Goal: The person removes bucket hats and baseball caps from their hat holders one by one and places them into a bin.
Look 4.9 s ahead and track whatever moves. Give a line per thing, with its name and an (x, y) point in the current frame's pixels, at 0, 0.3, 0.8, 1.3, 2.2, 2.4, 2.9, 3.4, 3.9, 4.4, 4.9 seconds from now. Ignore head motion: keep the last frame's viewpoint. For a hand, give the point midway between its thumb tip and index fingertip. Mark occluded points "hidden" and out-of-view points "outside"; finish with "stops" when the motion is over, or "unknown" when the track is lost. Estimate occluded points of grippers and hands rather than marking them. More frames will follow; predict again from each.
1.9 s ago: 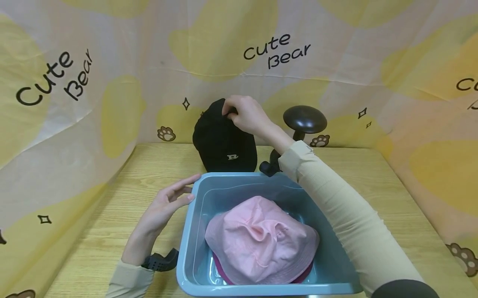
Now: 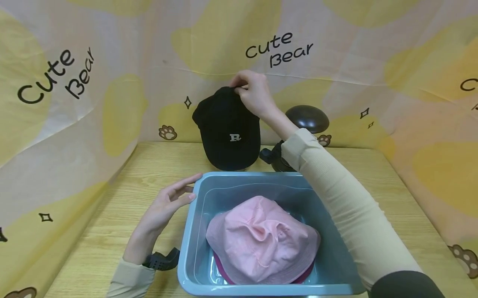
black baseball cap: (228, 128) (230, 126) (229, 126) (234, 128) (238, 131) (239, 129) (247, 125) (259, 137) (259, 170) (276, 186) (294, 215)
right hand: (230, 86) (234, 83) (234, 78) (240, 80) (249, 87) (251, 85) (262, 76) (270, 70) (282, 108) (293, 124) (315, 152)

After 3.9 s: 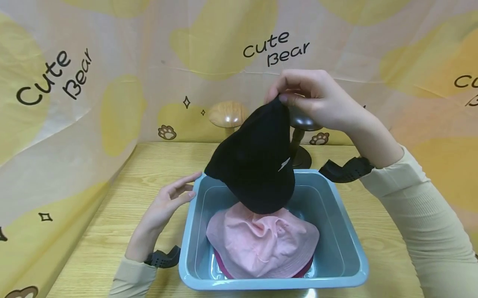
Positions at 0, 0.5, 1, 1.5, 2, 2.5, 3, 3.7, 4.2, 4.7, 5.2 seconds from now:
black baseball cap: (256, 157) (273, 170) (291, 195) (296, 206) (288, 223) (285, 228) (284, 229) (285, 228) (284, 229) (278, 229) hidden
right hand: (275, 98) (286, 112) (307, 136) (314, 161) (289, 180) (265, 189) (278, 188) (269, 213) (257, 226) (253, 234) unknown

